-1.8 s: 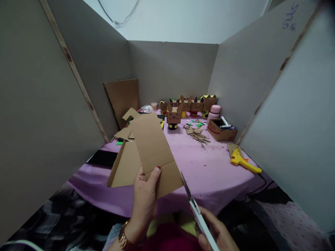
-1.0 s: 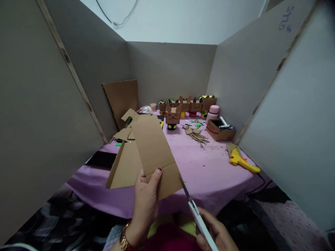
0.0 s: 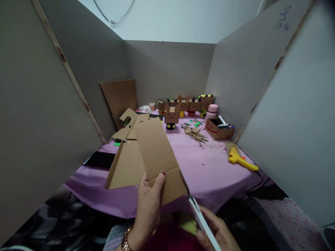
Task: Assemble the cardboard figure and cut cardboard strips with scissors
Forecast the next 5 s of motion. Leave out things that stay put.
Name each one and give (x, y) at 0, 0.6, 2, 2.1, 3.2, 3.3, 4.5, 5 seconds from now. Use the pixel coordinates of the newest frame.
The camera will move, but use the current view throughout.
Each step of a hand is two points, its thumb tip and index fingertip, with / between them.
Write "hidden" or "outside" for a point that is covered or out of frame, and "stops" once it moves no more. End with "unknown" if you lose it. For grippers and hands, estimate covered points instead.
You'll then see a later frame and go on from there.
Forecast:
rectangular cardboard strip: (159, 158) (163, 163) (168, 176) (168, 176) (170, 185) (170, 186) (174, 193) (175, 195)
white-handled scissors: (195, 206) (195, 207) (201, 215) (202, 215) (202, 216) (202, 215) (199, 208) (200, 208)
left hand: (164, 173)/(158, 163) (167, 176)/(160, 164) (174, 182)/(171, 177) (175, 183)/(171, 178) (173, 182)/(170, 175) (173, 183)/(170, 176) (171, 179)/(168, 173) (172, 181)/(168, 173)
right hand: (198, 235)/(189, 209) (197, 231)/(187, 207) (198, 231)/(187, 207) (196, 230)/(186, 208) (196, 231)/(196, 190) (193, 229)/(197, 190) (195, 228)/(198, 186) (204, 223)/(193, 186)

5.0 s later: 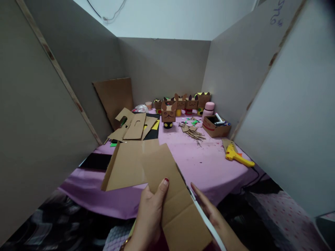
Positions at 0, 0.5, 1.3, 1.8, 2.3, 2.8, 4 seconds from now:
rectangular cardboard strip: (173, 195) (175, 197) (175, 194) (179, 199) stops
white-handled scissors: (198, 206) (200, 209) (196, 201) (196, 196) (195, 190) (196, 187) (199, 167)
left hand: (169, 180)/(166, 172) (173, 181)/(168, 172) (167, 172)/(166, 167) (170, 174)/(169, 169) (171, 170)/(171, 166) (175, 171)/(174, 167) (171, 169)/(172, 167)
right hand: (202, 221)/(191, 185) (194, 216)/(193, 182) (193, 213)/(191, 179) (195, 210)/(191, 178) (195, 197)/(190, 172) (193, 197)/(189, 172) (196, 172)/(201, 158)

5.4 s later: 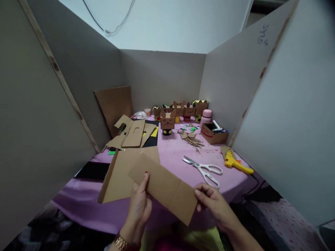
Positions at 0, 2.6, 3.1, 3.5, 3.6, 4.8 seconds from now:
rectangular cardboard strip: (164, 187) (153, 122) (153, 122) (152, 127) (159, 135) (189, 177)
left hand: (148, 173)/(147, 168) (141, 119)/(139, 120) (140, 119)/(139, 121) (139, 121)/(138, 123) (147, 125)/(146, 127) (168, 182)/(164, 170)

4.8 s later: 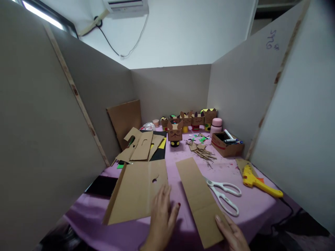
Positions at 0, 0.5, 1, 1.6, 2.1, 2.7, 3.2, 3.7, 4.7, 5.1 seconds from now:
rectangular cardboard strip: (200, 199) (184, 201) (184, 200) (186, 203) (188, 205) (185, 203) (185, 198) (185, 200) (176, 227) (166, 228)
left hand: (176, 203)/(172, 188) (182, 211)/(184, 200) (183, 216)/(183, 204) (189, 226)/(188, 210) (191, 233)/(180, 203) (187, 228)/(170, 201) (186, 228)/(168, 201) (185, 229)/(170, 202) (162, 206)/(176, 199) (147, 194)/(167, 188)
right hand: (217, 215)/(210, 210) (201, 222)/(195, 217) (198, 230)/(192, 228) (200, 235)/(192, 231) (201, 234)/(201, 212) (201, 237)/(197, 215) (201, 238)/(196, 217) (201, 239)/(196, 220) outside/(183, 242) outside/(177, 244)

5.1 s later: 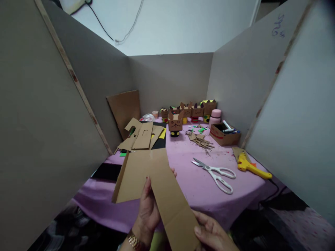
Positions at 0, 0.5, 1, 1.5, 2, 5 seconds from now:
rectangular cardboard strip: (171, 202) (176, 191) (184, 201) (178, 209) (179, 197) (157, 185)
left hand: (152, 176)/(170, 171) (176, 189)/(176, 189) (180, 191)/(182, 193) (163, 175)/(177, 173) (179, 193)/(189, 190) (160, 182)/(155, 178)
right hand: (198, 230)/(180, 214) (201, 211)/(183, 214) (202, 234)/(185, 213) (198, 228)/(187, 234) (196, 213)/(188, 217) unknown

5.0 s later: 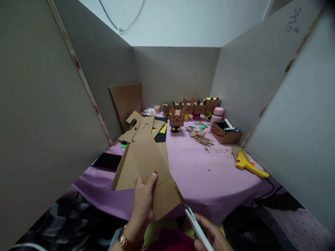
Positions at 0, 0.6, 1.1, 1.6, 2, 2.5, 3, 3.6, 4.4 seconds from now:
rectangular cardboard strip: (155, 176) (156, 177) (161, 179) (167, 185) (169, 188) (171, 191) (175, 196) (178, 198) (180, 199)
white-handled scissors: hidden hidden (195, 217) (199, 218) (201, 217) (202, 218) (203, 220) (204, 217) (205, 214)
left hand: (158, 173)/(153, 169) (159, 174)/(154, 171) (166, 179)/(160, 174) (171, 183)/(165, 176) (173, 185)/(164, 175) (172, 182)/(168, 179) (175, 186)/(169, 178) (177, 185)/(172, 178) (179, 187)/(172, 177)

